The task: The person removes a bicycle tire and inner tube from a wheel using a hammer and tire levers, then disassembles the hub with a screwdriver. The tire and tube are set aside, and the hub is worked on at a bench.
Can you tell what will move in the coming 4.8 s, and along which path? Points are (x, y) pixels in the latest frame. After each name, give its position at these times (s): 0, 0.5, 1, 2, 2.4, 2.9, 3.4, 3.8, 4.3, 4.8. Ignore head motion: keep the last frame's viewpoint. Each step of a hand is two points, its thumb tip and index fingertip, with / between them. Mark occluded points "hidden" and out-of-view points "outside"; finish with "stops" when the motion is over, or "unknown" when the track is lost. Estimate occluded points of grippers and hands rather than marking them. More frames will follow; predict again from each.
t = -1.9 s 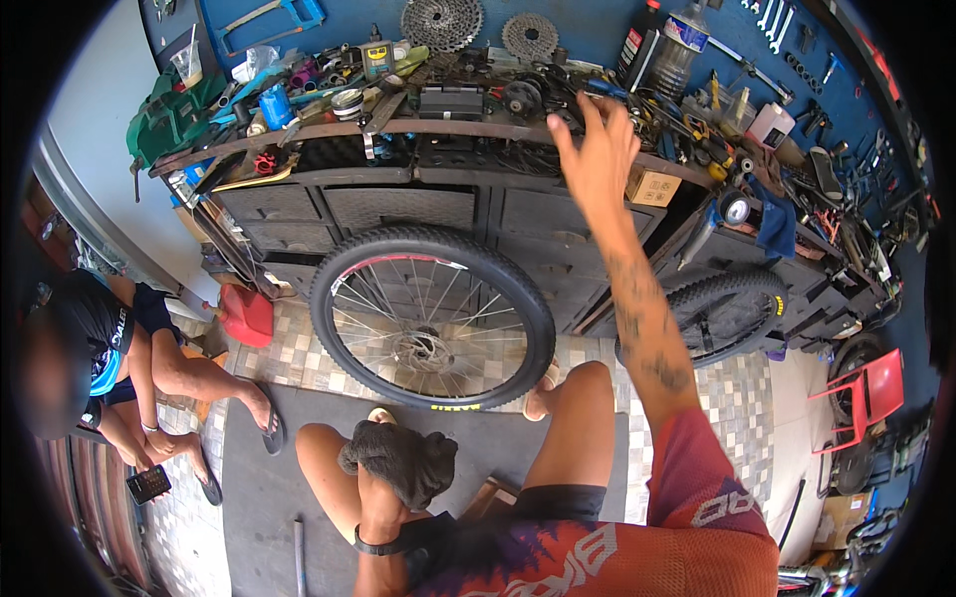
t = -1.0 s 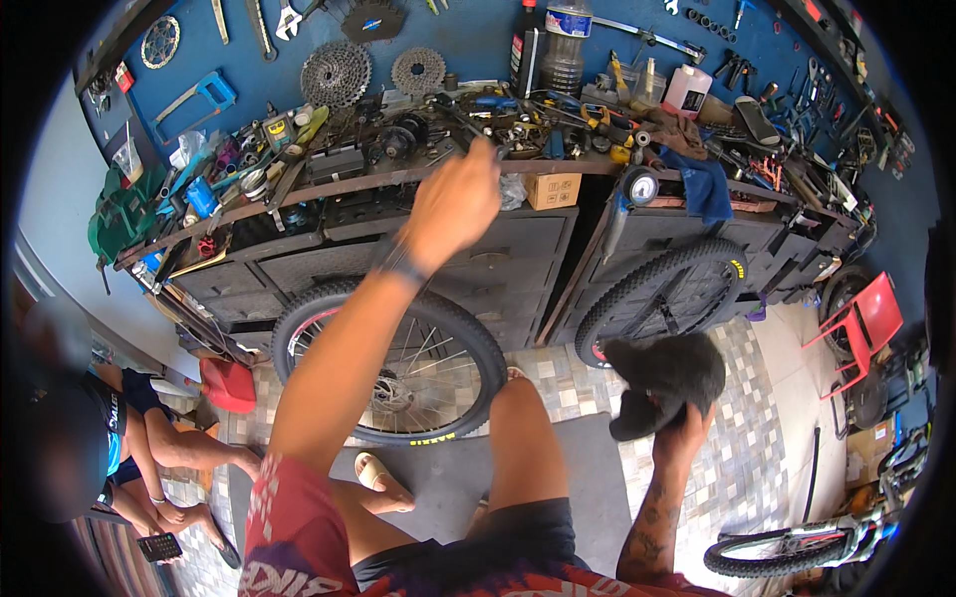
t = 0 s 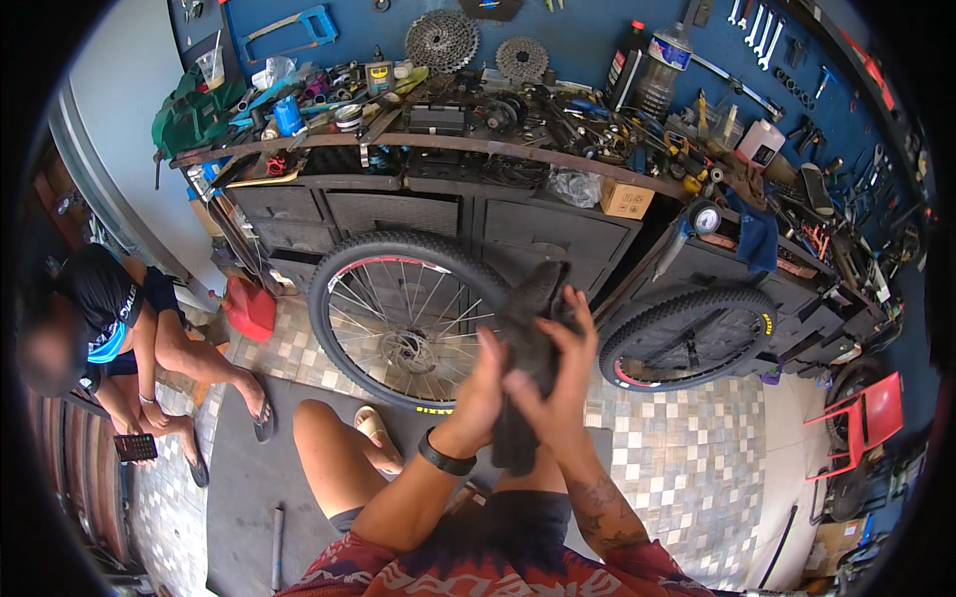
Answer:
dark grey rag: (526, 358) (632, 148) (631, 153) (630, 164) (616, 168) (666, 157) (756, 151) (761, 193) stops
black bicycle hub: (502, 112) (502, 112) (506, 121) (478, 123) (490, 140) (499, 133) stops
yellow and black screwdriver: hidden hidden hidden hidden hidden hidden (670, 117) (673, 125) (622, 67) (459, 190)
left hand: (476, 323)/(526, 324) (429, 431)/(450, 421) (418, 391)/(434, 392) (499, 141)/(459, 124) (498, 164)/(458, 167) (556, 152)/(519, 153) (762, 133)/(742, 127) (658, 187)/(649, 200) (641, 122)/(627, 135) (486, 247)/(482, 256)
right hand: (504, 370)/(543, 318) (603, 105)/(614, 75) (527, 126)/(502, 103) (475, 162)/(481, 141) (614, 153)/(629, 118) (697, 115)/(679, 110) (768, 101)/(752, 103) (689, 177)/(685, 166) (661, 139)/(653, 141) (494, 156)/(519, 149)

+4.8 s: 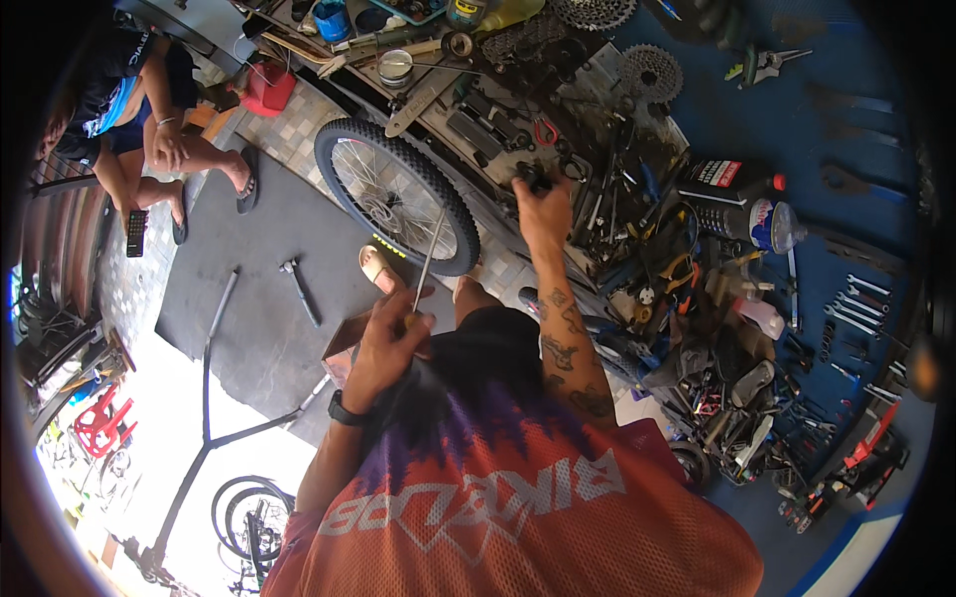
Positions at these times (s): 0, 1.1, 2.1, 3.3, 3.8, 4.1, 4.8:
black bicycle hub: (532, 179) (630, 168) (636, 170) (652, 150) (650, 140) (648, 138) (637, 139)
yellow and black screwdriver: (417, 306) (581, 265) (589, 261) (610, 237) (612, 234) (613, 233) (594, 239)
left hand: (424, 318)/(426, 303) (555, 299)/(558, 258) (558, 307)/(559, 267) (574, 290)/(584, 241) (581, 285)/(588, 235) (583, 279)/(591, 229) (573, 269)/(572, 215)
right hand: (518, 177)/(554, 170) (634, 158)/(619, 157) (641, 163)/(628, 164) (656, 142)/(649, 149) (653, 129)/(645, 130) (654, 127)/(636, 128) (648, 124)/(616, 121)

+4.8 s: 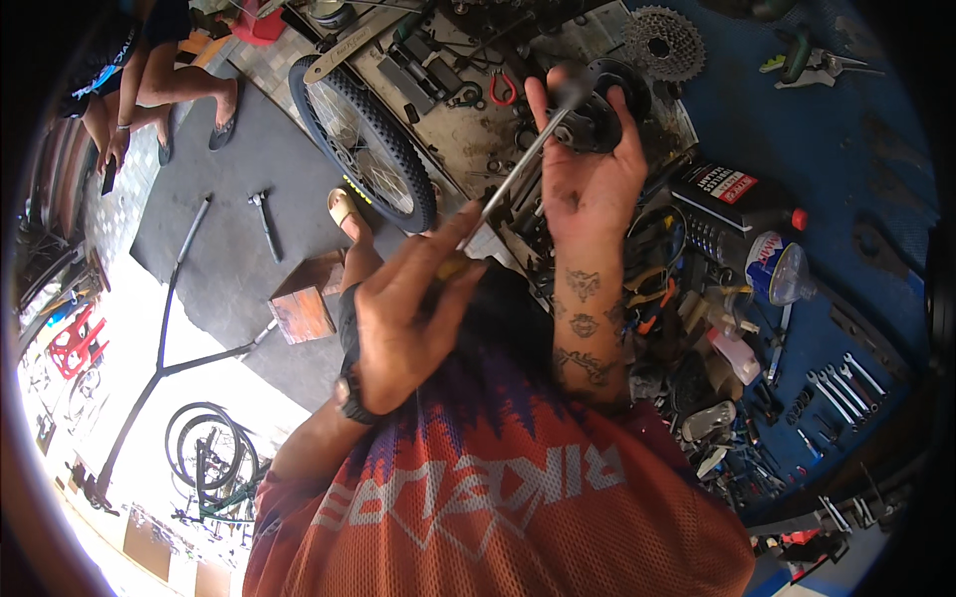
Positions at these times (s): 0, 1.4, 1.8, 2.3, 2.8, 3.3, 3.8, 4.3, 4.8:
black bicycle hub: (597, 109) (573, 123) (588, 119) (578, 124) (581, 112) (549, 127) (540, 132) (519, 147) (519, 154)
yellow and black screwdriver: (463, 251) (339, 228) (327, 172) (329, 152) (313, 209) (410, 258) (407, 270) (403, 259) (386, 240)
left hand: (473, 272)/(473, 203) (310, 255)/(355, 209) (276, 197)/(324, 156) (279, 182)/(318, 126) (286, 251)/(328, 194) (406, 278)/(421, 237) (409, 284)/(415, 244) (399, 278)/(414, 242) (382, 266)/(401, 232)
right hand: (630, 94)/(585, 83) (606, 81)/(540, 53) (627, 65)/(561, 23) (614, 79)/(562, 39) (619, 86)/(563, 78) (606, 93)/(531, 97) (589, 96)/(524, 110) (560, 101)/(501, 133) (541, 111)/(513, 127)

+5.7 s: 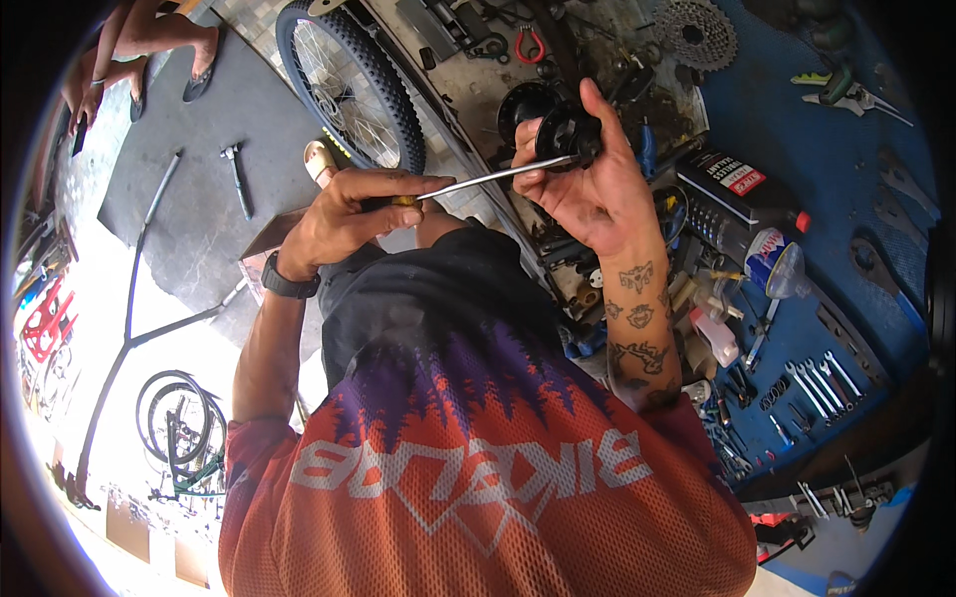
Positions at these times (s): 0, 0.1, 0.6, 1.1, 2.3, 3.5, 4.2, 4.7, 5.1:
black bicycle hub: (550, 125) (551, 127) (528, 115) (521, 130) (535, 145) (545, 140) (540, 134) (554, 137) (555, 138)
yellow and black screwdriver: (418, 199) (423, 200) (427, 181) (426, 171) (495, 81) stops
left hand: (418, 221)/(439, 184) (426, 221)/(448, 183) (426, 190)/(440, 170) (424, 183)/(437, 163) (530, 174)/(540, 107) (536, 173)/(548, 110) (537, 163)/(534, 116) (542, 163)/(552, 124) (539, 160)/(559, 119)
right hand: (596, 84)/(539, 118) (597, 87)/(542, 118) (576, 87)/(511, 114) (532, 138)/(529, 96) (539, 162)/(549, 130) (541, 162)/(560, 134) (547, 149)/(562, 124) (549, 152)/(574, 127) (547, 149)/(574, 123)

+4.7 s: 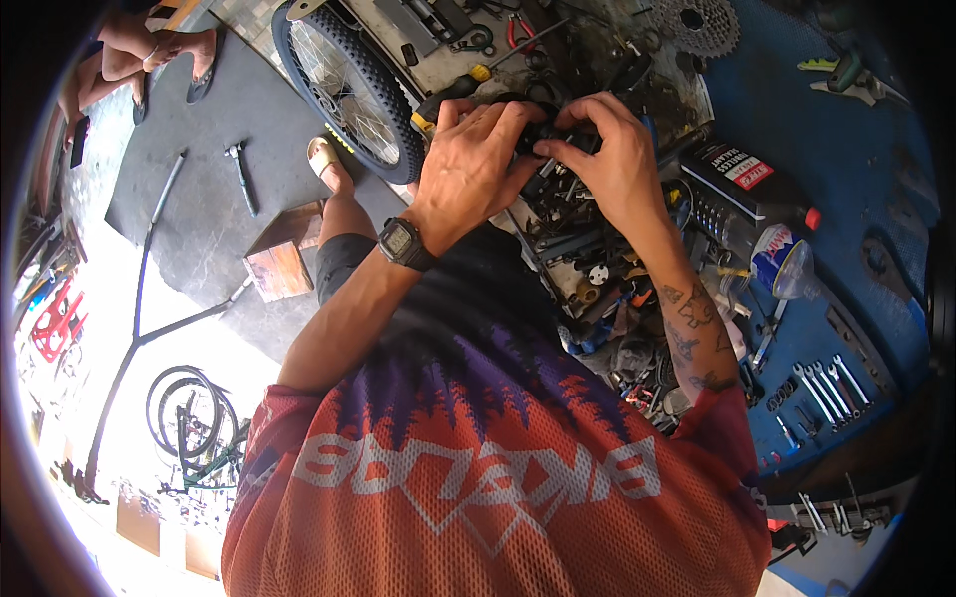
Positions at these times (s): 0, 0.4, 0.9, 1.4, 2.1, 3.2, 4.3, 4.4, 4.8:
black bicycle hub: (544, 130) (544, 131) (501, 117) (479, 82) (469, 110) (478, 123) (447, 141) (449, 141) (455, 138)
yellow and black screwdriver: (481, 73) (481, 73) (387, 44) (358, 205) (332, 190) (303, 180) (319, 229) (321, 238) (301, 244)
left hand: (532, 158)/(539, 117) (527, 155)/(546, 111) (388, 84)/(378, 52) (364, 223)/(362, 190) (318, 231)/(338, 169) (269, 214)/(324, 161) (288, 274)/(338, 209) (296, 272)/(343, 209) (274, 291)/(286, 219)
right hand: (539, 146)/(565, 119) (537, 143)/(565, 115) (516, 141)/(521, 94) (486, 95)/(471, 49) (491, 113)/(479, 74) (470, 137)/(471, 106) (439, 159)/(441, 134) (438, 159)/(440, 134) (444, 157)/(452, 128)

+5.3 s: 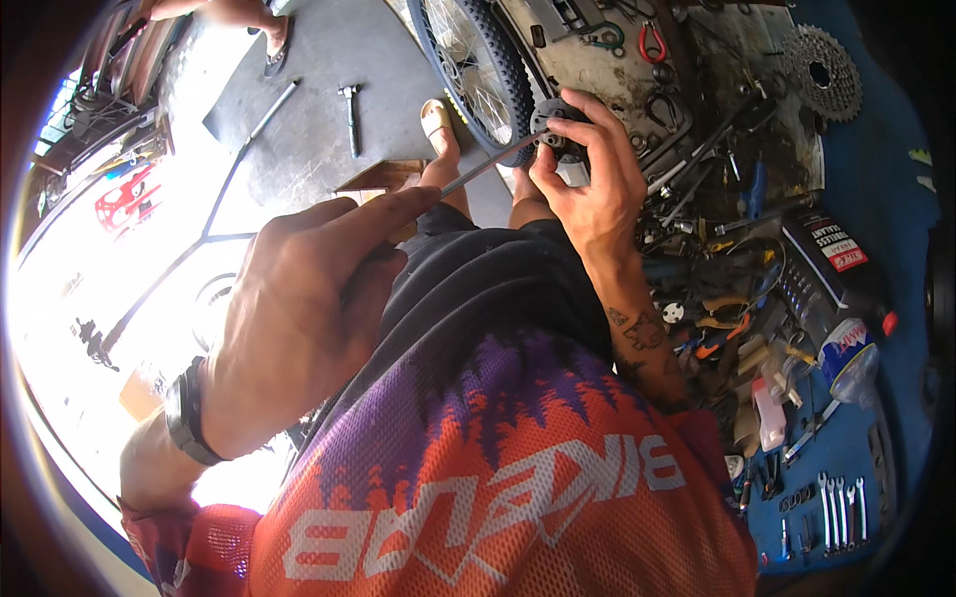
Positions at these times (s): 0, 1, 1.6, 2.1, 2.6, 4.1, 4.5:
black bicycle hub: (560, 130) (570, 140) (562, 141) (560, 146) (562, 138) (577, 123) (689, 148)
yellow and black screwdriver: (421, 212) (449, 139) (439, 203) (432, 242) (441, 253) (516, 167) (492, 100)
left hand: (371, 259)/(417, 204) (370, 170)/(435, 128) (375, 257)/(438, 199) (387, 291)/(447, 220) (409, 313)/(452, 230) (521, 192)/(519, 167) (466, 132)/(509, 89)
right hand: (549, 146)/(560, 122) (535, 149)/(557, 112) (526, 153)/(540, 117) (522, 160)/(533, 122) (523, 146)/(541, 108) (538, 139)/(578, 84) (654, 156)/(716, 114)

